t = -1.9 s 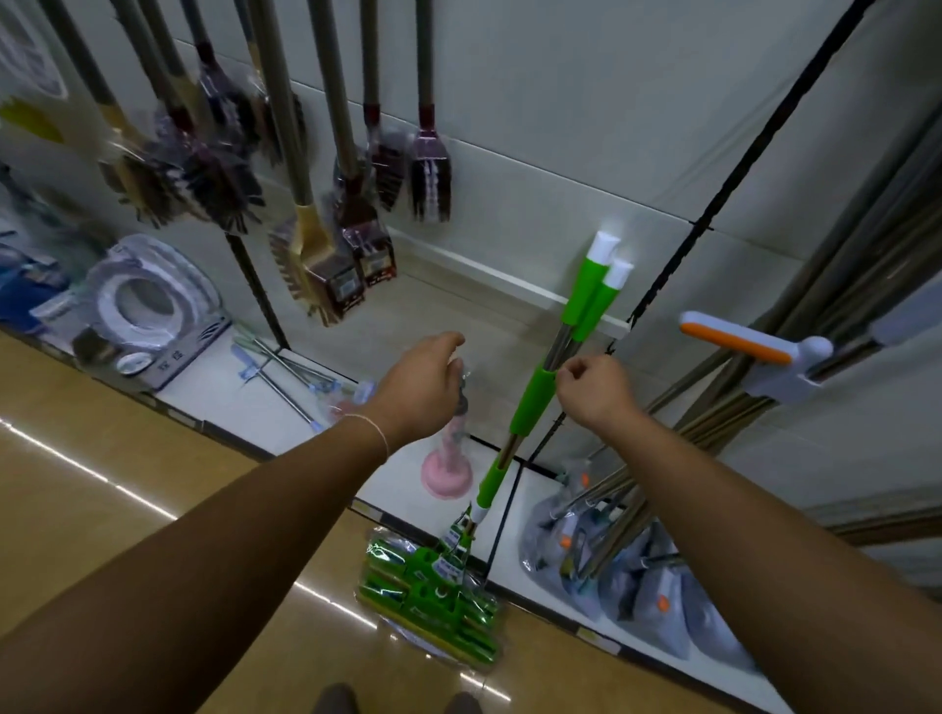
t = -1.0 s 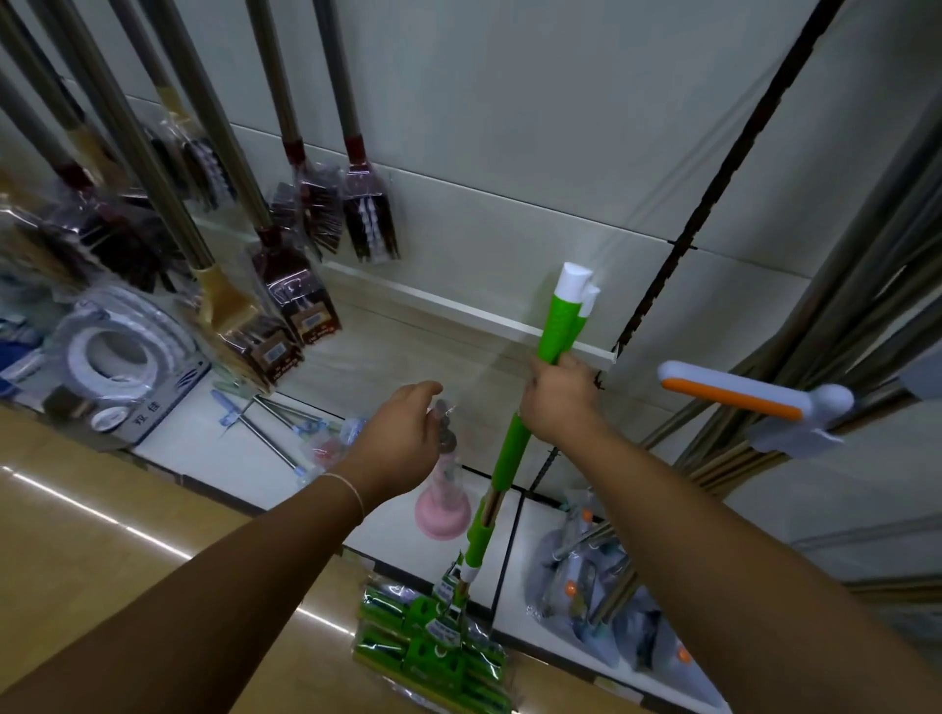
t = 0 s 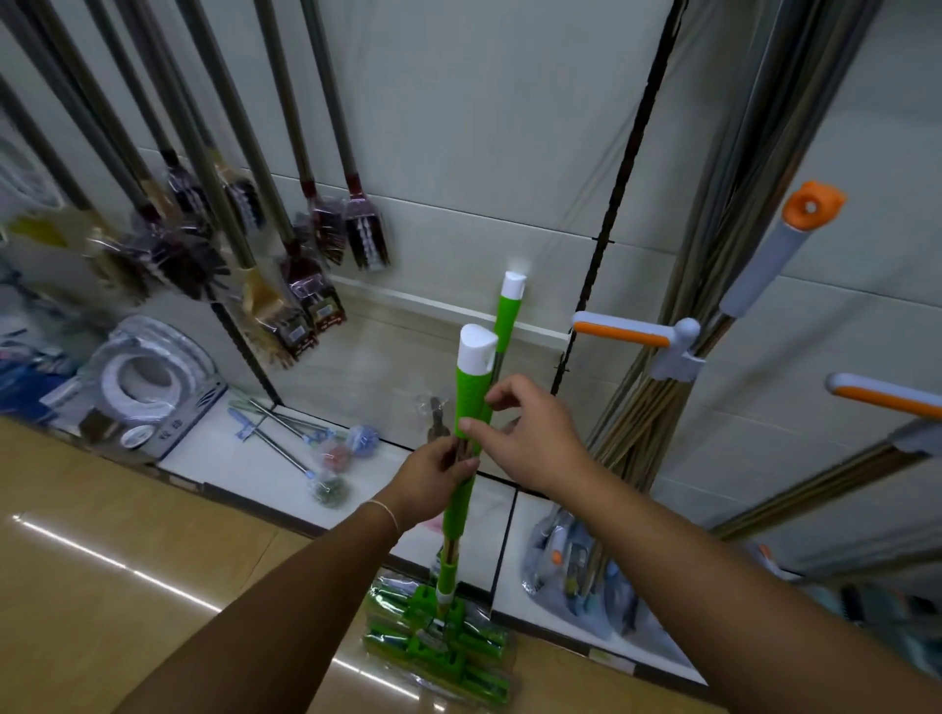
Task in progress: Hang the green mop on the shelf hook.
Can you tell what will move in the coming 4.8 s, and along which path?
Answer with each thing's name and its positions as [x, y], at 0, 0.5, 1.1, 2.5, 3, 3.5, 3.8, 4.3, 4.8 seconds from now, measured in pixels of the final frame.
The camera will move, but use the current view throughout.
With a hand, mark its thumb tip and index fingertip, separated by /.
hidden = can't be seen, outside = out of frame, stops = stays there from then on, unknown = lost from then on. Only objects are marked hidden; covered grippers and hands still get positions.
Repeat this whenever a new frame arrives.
green sponge mop with white cap: [456, 518] [396, 602] outside hidden hidden hidden hidden hidden hidden
left hand: [474, 462]/[479, 459] [421, 517]/[423, 529] [595, 625]/[552, 575] unknown
right hand: [465, 421]/[486, 403] [394, 478]/[412, 446] [590, 486]/[618, 442] unknown

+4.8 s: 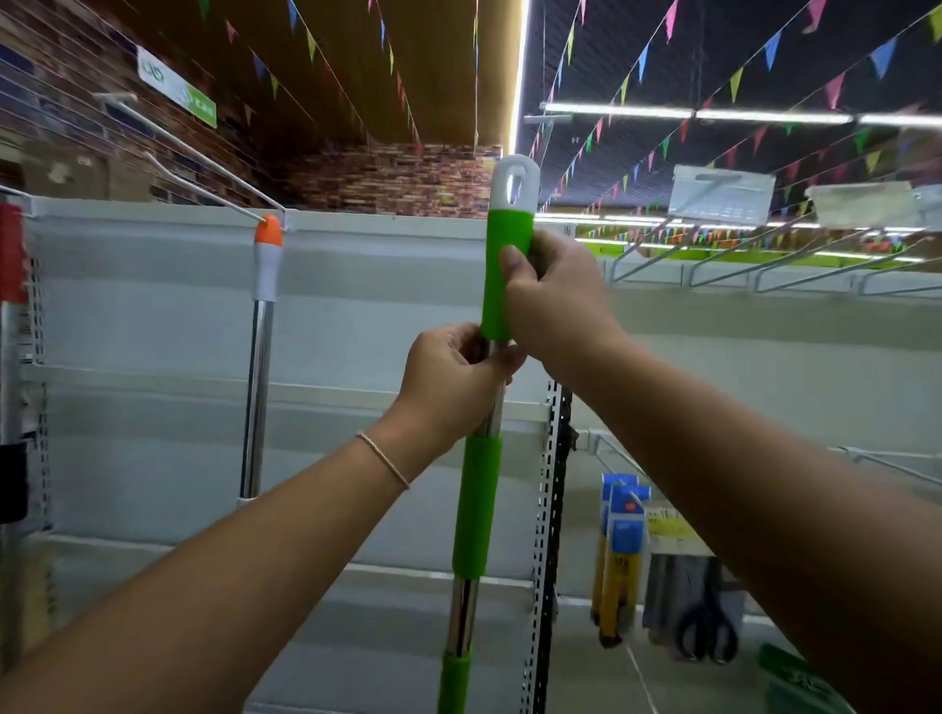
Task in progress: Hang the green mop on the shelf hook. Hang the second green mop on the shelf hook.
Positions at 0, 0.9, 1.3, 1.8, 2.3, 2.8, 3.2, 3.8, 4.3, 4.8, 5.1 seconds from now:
green sponge mop with white cap: [471, 556] [497, 513] [515, 484] [519, 468] [521, 469] [515, 474] [529, 500] hidden hidden hidden hidden
left hand: [522, 343]/[513, 351] [530, 343]/[524, 348] [531, 338]/[527, 342] [530, 334]/[525, 338] [531, 334]/[527, 341] [529, 375]/[518, 349] [717, 343]/[695, 329] outside unknown
right hand: [504, 254]/[493, 257] [514, 272]/[512, 276] [515, 279]/[517, 287] [513, 281]/[520, 287] [514, 282]/[523, 288] [569, 324]/[578, 348] [775, 331]/[772, 354] outside unknown

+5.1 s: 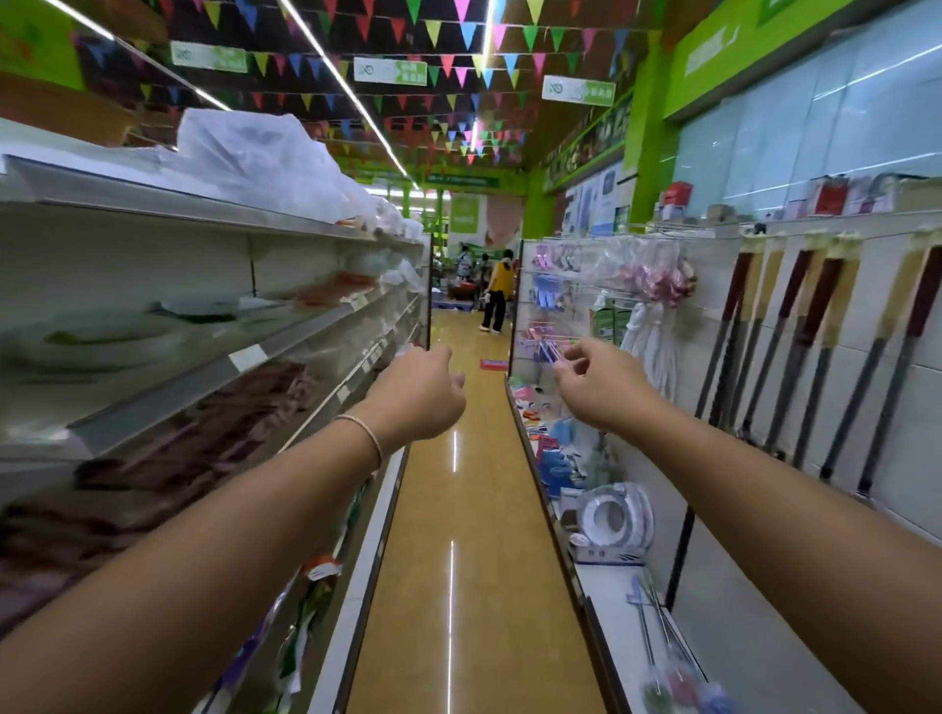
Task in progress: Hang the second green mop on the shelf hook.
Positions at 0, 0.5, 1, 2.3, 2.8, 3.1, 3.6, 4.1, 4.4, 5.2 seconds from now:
green sponge mop with white cap: hidden hidden outside outside outside outside outside outside [708, 653] [577, 478]
left hand: [460, 368]/[446, 367] [533, 346]/[520, 332] [631, 369]/[620, 365] [857, 570]/[872, 565] [882, 590]/[896, 585] [876, 596]/[888, 592] [851, 647]/[849, 644] [801, 663]/[806, 668] [740, 593]/[743, 595] [606, 402]/[606, 410]
right hand: [553, 361]/[563, 353] [607, 343]/[614, 340] [695, 373]/[706, 379] [935, 645]/outside outside outside [885, 636]/[879, 619] [791, 601]/[833, 616] [724, 536]/[750, 533] [597, 356]/[603, 357]

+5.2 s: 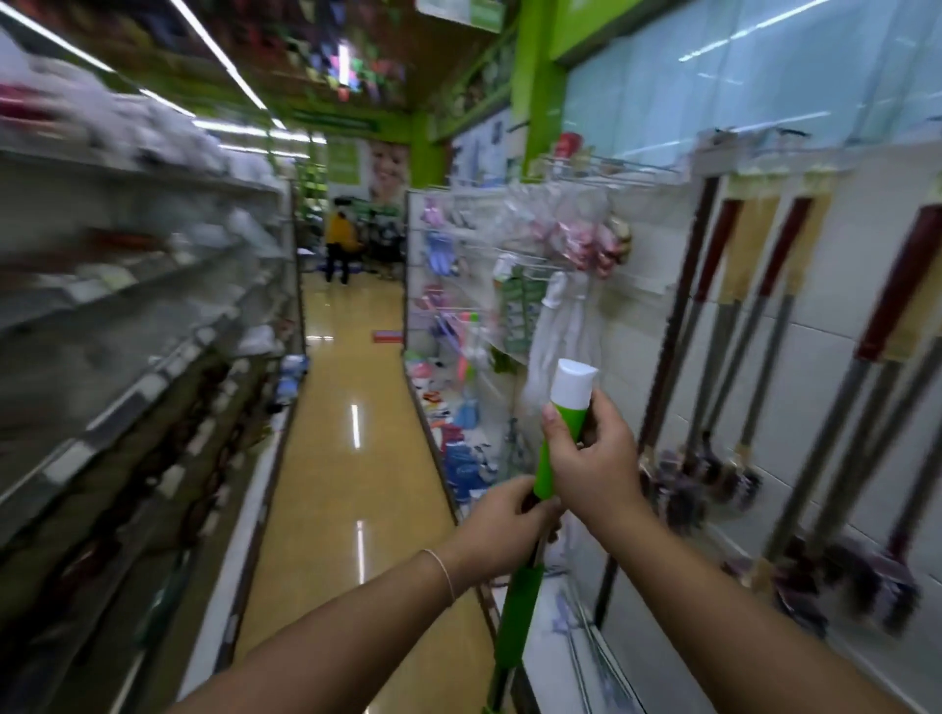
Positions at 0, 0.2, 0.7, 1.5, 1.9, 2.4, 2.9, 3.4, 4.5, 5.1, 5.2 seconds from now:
green sponge mop with white cap: [511, 645] [480, 641] outside hidden hidden hidden hidden hidden hidden hidden hidden
left hand: [560, 498]/[561, 513] [504, 480]/[512, 496] [373, 550]/[376, 577] unknown
right hand: [542, 408]/[552, 409] [486, 389]/[497, 387] [306, 444]/[320, 464] unknown

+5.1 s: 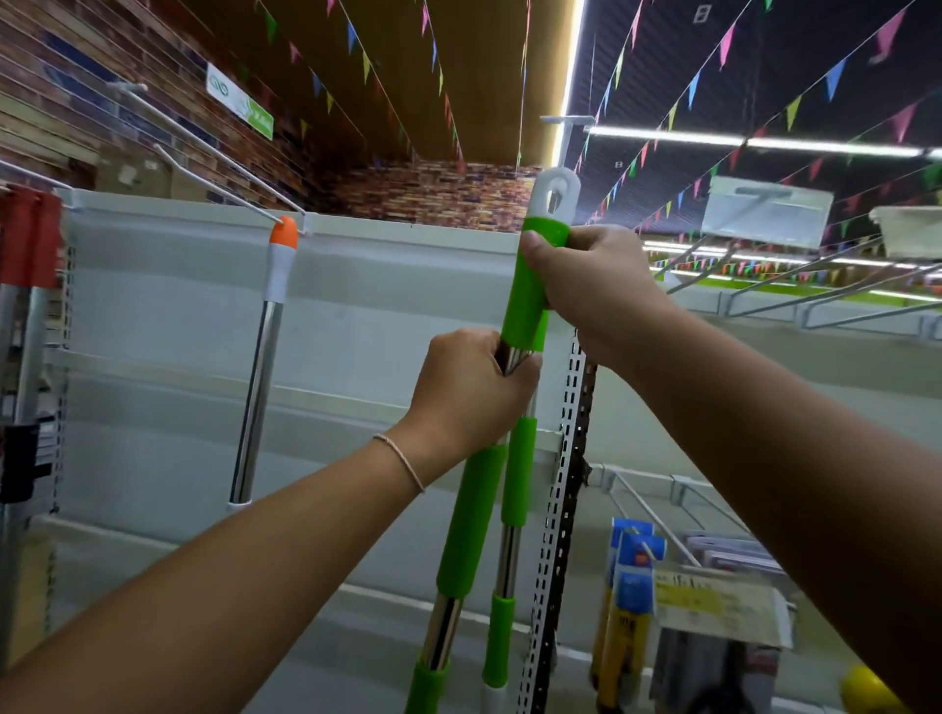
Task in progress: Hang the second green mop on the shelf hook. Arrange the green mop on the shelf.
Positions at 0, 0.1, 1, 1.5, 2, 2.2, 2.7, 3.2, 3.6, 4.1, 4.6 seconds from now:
green sponge mop with white cap: [515, 509] [515, 509] [515, 509] [515, 509] [515, 509] [515, 509] [515, 509] [515, 509] [515, 509] [513, 594] [511, 593]
green sponge mop with white cap: [456, 577] [468, 577] [487, 522] [490, 519] [491, 520] [489, 542] [489, 542] [489, 542] [489, 542] [484, 585] [479, 583]
left hand: [537, 345]/[508, 386] [538, 351]/[510, 392] [534, 356]/[519, 382] [536, 361]/[522, 378] [504, 453]/[505, 451] [475, 509]/[461, 484] [475, 584]/[455, 543] outside/[435, 702] outside outside outside
right hand: [522, 231]/[530, 251] [524, 242]/[530, 259] [522, 276]/[534, 293] [523, 278]/[543, 299] [510, 363]/[522, 371] [500, 412]/[514, 406] [512, 504]/[522, 477] [519, 649]/[516, 614] outside outside outside

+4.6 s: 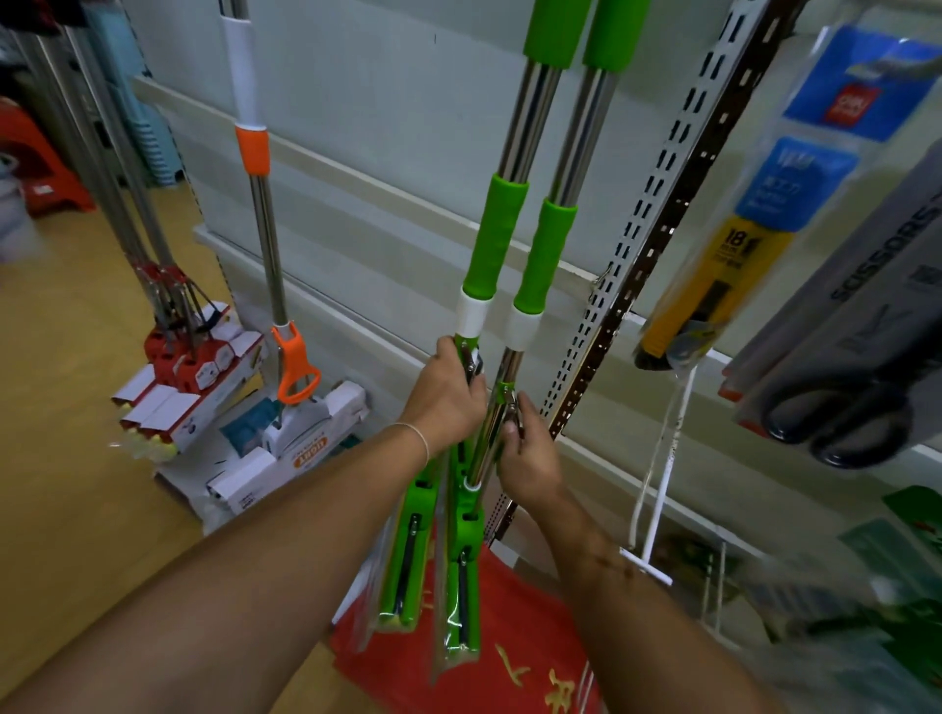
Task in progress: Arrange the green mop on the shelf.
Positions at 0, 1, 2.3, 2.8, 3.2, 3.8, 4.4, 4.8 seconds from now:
green sponge mop with white cap: [564, 194] [569, 187] [545, 186] [570, 189] [567, 180] [570, 176] [582, 171] [582, 171]
green sponge mop with white cap: [515, 165] [481, 159] [442, 147] [402, 130] [391, 128] [427, 144] [459, 157] [465, 155]
left hand: [484, 370]/[466, 354] [426, 399]/[416, 385] [387, 395]/[375, 376] [345, 376]/[327, 342] [332, 379]/[322, 345] [372, 398]/[363, 384] [403, 406]/[392, 392] [416, 404]/[408, 388]
right hand: [508, 424]/[511, 394] [486, 432]/[499, 408] [471, 446]/[483, 420] [486, 432]/[513, 428] [479, 396]/[509, 413] [503, 404]/[532, 384] [366, 505]/[385, 456] [371, 479]/[407, 451]

